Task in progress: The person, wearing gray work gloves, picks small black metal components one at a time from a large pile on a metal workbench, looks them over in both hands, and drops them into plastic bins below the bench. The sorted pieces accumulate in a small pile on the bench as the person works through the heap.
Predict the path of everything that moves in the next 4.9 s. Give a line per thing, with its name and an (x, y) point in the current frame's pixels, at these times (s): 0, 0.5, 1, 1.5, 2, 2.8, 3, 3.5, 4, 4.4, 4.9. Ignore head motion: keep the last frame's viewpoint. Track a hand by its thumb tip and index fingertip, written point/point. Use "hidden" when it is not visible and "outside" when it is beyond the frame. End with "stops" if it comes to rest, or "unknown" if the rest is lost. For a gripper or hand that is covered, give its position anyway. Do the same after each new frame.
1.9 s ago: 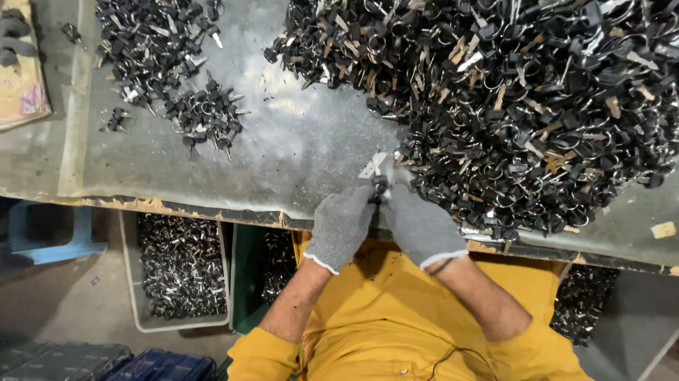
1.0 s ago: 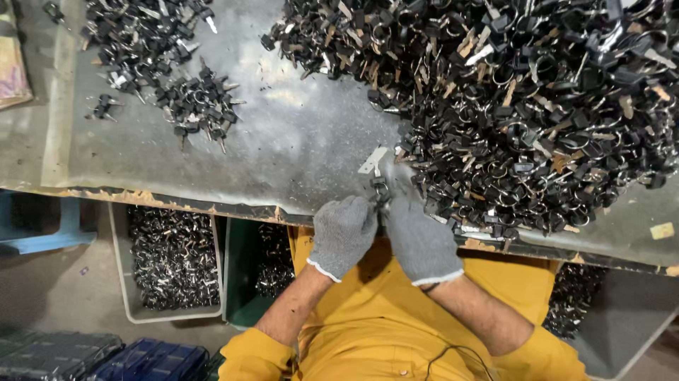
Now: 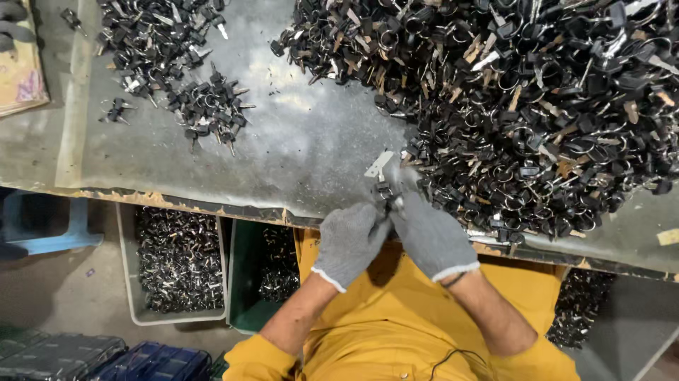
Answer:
black-headed keys on a ring: (383, 194) (388, 187) (389, 190) (385, 192) (355, 179) (244, 111) stops
black-headed keys on a ring: hidden hidden hidden hidden hidden (377, 165) (370, 171) (379, 185) (379, 191) (385, 194) (382, 186)
small metal hand tool: (398, 202) (403, 210) (398, 207) (393, 204) (389, 200) (393, 205) (394, 205) (387, 199) (388, 218) (389, 208) (390, 195)
left hand: (390, 224)/(376, 222) (383, 199)/(371, 184) (371, 202)/(373, 197) (371, 211)/(365, 212) (353, 189)/(346, 194) (370, 192)/(376, 178) (369, 188)/(359, 165) (367, 201)/(370, 189) (373, 204)/(373, 199) (371, 205)/(375, 194) (367, 209)/(372, 193)
right hand: (395, 215)/(408, 189) (401, 227)/(417, 184) (392, 208)/(400, 204) (392, 222)/(404, 220) (390, 215)/(401, 200) (391, 220)/(403, 180) (390, 219)/(403, 184) (385, 215)/(397, 165) (400, 223)/(407, 212) (387, 209)/(401, 195) (391, 210)/(404, 180)

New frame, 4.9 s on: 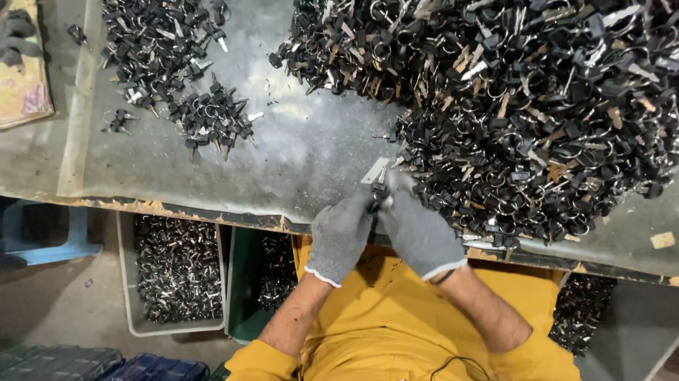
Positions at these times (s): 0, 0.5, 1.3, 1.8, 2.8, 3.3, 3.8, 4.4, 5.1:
black-headed keys on a ring: (379, 193) (380, 198) (387, 195) (382, 199) (331, 173) (247, 135) stops
black-headed keys on a ring: hidden hidden hidden hidden hidden (384, 169) (386, 199) (387, 197) (395, 175)
small metal hand tool: (387, 202) (383, 219) (396, 215) (395, 213) (391, 209) (393, 222) (394, 210) (394, 215) (395, 221)
left hand: (364, 215)/(369, 200) (371, 219)/(367, 219) (380, 200)/(379, 184) (371, 207)/(372, 202) (345, 194)/(343, 198) (391, 168)/(392, 166) (378, 207)/(378, 196) (375, 209)/(379, 205) (386, 192)/(387, 183)
right hand: (388, 216)/(401, 187) (387, 232)/(400, 228) (394, 222)/(412, 217) (390, 212)/(397, 188) (386, 223)/(397, 175) (399, 235)/(411, 194) (390, 220)/(401, 206) (402, 212)/(409, 208) (397, 235)/(406, 224)

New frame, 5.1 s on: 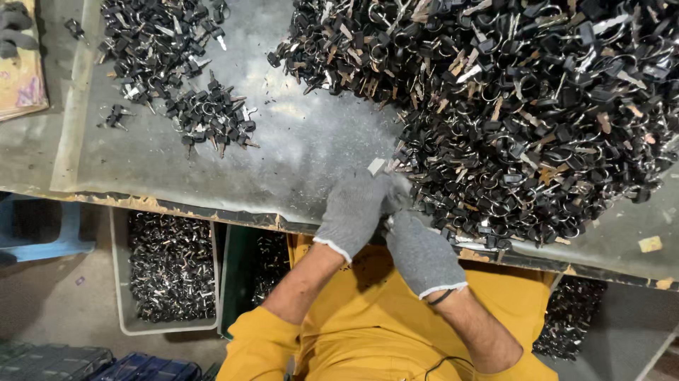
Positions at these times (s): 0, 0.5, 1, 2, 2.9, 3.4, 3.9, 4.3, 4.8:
black-headed keys on a ring: (390, 176) (376, 176) (387, 184) (376, 198) (384, 200) (383, 199) (379, 197) (376, 203) (334, 173)
small metal hand tool: (389, 221) (386, 219) (388, 218) (390, 217) hidden hidden (385, 204) (385, 208) (386, 214)
left hand: (381, 193)/(382, 184) (384, 184)/(371, 157) (380, 206)/(386, 186) (374, 213)/(371, 204) (368, 216)/(370, 206) (366, 210)/(370, 194) (361, 214)/(368, 203) (366, 222)/(366, 216) (342, 194)/(338, 198)
right hand: (391, 236)/(400, 225) (386, 232)/(400, 203) (395, 240)/(402, 233) (386, 229)/(396, 205) (382, 225)/(394, 219) (385, 223)/(398, 215) (384, 218)/(400, 194) (392, 226)/(400, 224) (382, 224)/(394, 211)

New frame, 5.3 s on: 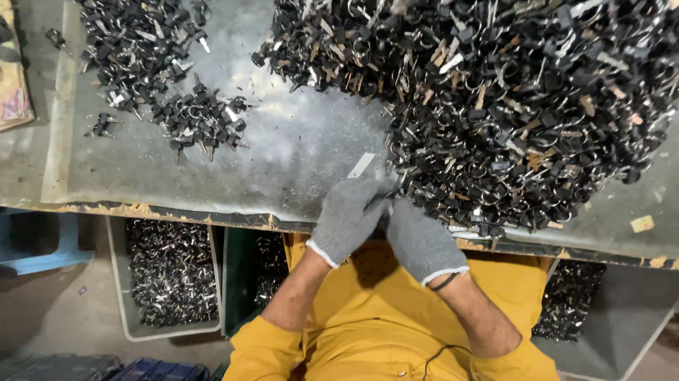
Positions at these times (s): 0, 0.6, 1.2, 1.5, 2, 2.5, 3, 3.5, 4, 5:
black-headed keys on a ring: (389, 186) (375, 193) (369, 195) (371, 194) (370, 191) (373, 190) (379, 196) (380, 201) (372, 197) (376, 195)
left hand: (385, 198)/(386, 187) (360, 208)/(365, 203) (361, 216)/(356, 215) (360, 215)/(356, 215) (361, 212)/(359, 207) (359, 211)/(359, 207) (363, 207)/(366, 193) (362, 203)/(365, 188) (358, 209)/(361, 196) (365, 208)/(365, 183)
right hand: (392, 216)/(402, 216) (380, 211)/(390, 206) (381, 220)/(390, 220) (379, 227)/(390, 222) (382, 226)/(385, 183) (383, 217)/(393, 197) (377, 233)/(392, 206) (382, 233)/(393, 223) (374, 222)/(385, 211) (385, 224)/(390, 216)

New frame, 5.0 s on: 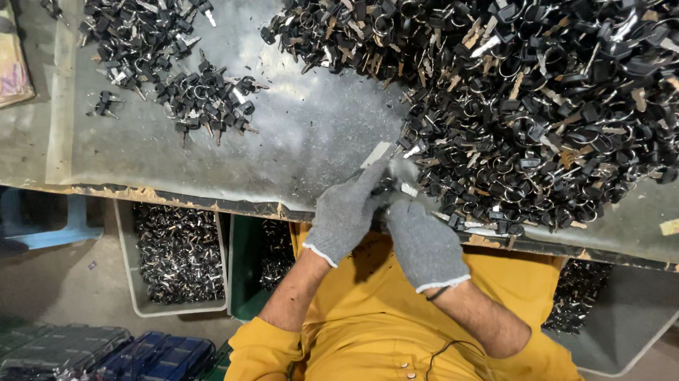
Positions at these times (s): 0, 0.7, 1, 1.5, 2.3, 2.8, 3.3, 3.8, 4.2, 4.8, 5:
black-headed keys on a ring: (389, 186) (392, 187) (389, 182) (385, 193) (390, 197) (212, 140) stops
black-headed keys on a ring: hidden hidden hidden hidden hidden (405, 163) (404, 189) (397, 195) (397, 192) (395, 179) (404, 168)
small metal hand tool: hidden hidden hidden hidden hidden hidden (392, 217) (403, 209) (402, 211) stops
left hand: (377, 199)/(379, 173) (367, 200)/(385, 184) (370, 200)/(370, 195) (374, 207)/(369, 205) (375, 208)/(368, 211) (414, 164)/(405, 154) (386, 193)/(387, 178) (380, 203)/(376, 186) (375, 201)/(380, 196) (399, 193)/(388, 171) (414, 176)/(404, 163)
right hand: (397, 216)/(403, 208) (398, 210)/(402, 208) (386, 201)/(401, 177) (399, 216)/(400, 184) (397, 204)/(406, 179) (399, 228)/(406, 221) (395, 230)/(407, 219) (400, 222)/(415, 211) (400, 212)/(409, 206) (407, 231)/(408, 216) (400, 231)/(408, 219)

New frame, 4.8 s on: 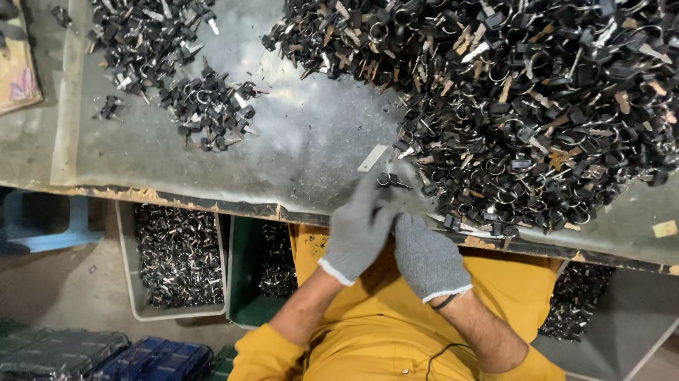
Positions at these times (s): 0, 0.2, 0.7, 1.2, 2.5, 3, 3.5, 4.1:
black-headed keys on a ring: (390, 181) (400, 170) (387, 186) (387, 188) (379, 184) (383, 199) (302, 167) (210, 143)
small metal hand tool: (396, 216) (395, 217) hidden hidden (380, 202) (384, 202) (388, 201) (397, 203)
left hand: (395, 195)/(384, 174) (410, 179)/(400, 166) (370, 203)/(373, 196) (371, 202)/(373, 198) (365, 204)/(377, 191) (369, 210)/(367, 208) (354, 187)/(348, 186) (385, 199)/(382, 174)
right hand: (404, 234)/(405, 219) (397, 233)/(405, 221) (386, 209)/(398, 207) (393, 209)/(402, 209) (376, 213)/(389, 201) (395, 220)/(400, 211) (383, 210)/(396, 166) (393, 214)/(411, 198)

